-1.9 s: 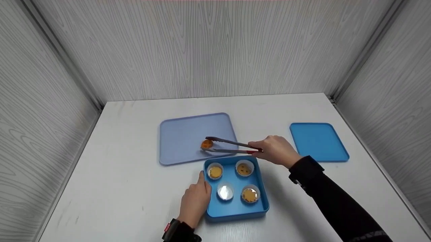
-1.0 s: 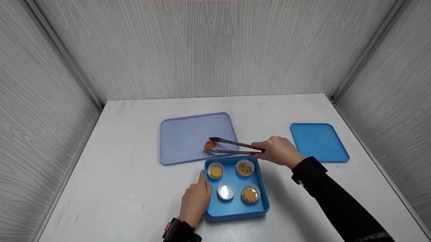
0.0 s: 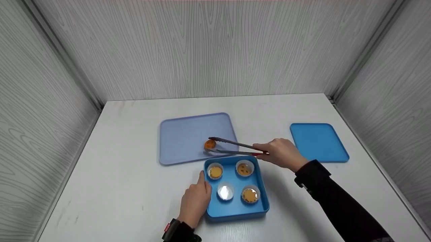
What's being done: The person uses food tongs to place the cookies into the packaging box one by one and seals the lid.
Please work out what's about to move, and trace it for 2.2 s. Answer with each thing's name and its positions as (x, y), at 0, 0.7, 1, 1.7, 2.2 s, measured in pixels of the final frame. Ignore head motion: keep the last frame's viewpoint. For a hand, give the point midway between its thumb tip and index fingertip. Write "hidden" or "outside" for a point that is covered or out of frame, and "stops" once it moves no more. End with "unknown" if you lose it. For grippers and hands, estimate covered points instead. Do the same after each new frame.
metal tongs with red handles: (247, 150) (260, 154) (268, 160) (277, 182) (277, 189)
brown pretzel-shaped cookie: (210, 145) (216, 145) (221, 150) (224, 175) (225, 186)
right hand: (252, 152) (268, 155) (276, 161) (286, 181) (284, 187)

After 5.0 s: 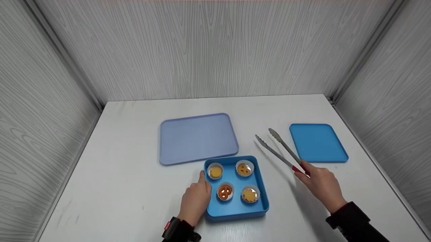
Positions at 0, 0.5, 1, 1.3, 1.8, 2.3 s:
metal tongs with red handles: (294, 161) (286, 165) (281, 170) stops
right hand: (295, 167) (287, 171) (281, 173) (278, 177) (296, 156) (313, 156)

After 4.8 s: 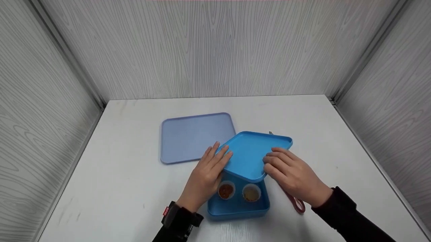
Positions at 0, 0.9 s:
left hand: (225, 158) (224, 170)
right hand: (261, 166) (268, 143)

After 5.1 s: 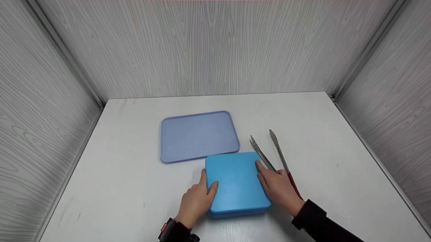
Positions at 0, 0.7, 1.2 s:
left hand: (208, 173) (222, 175) (224, 179)
right hand: (255, 165) (248, 175) (246, 179)

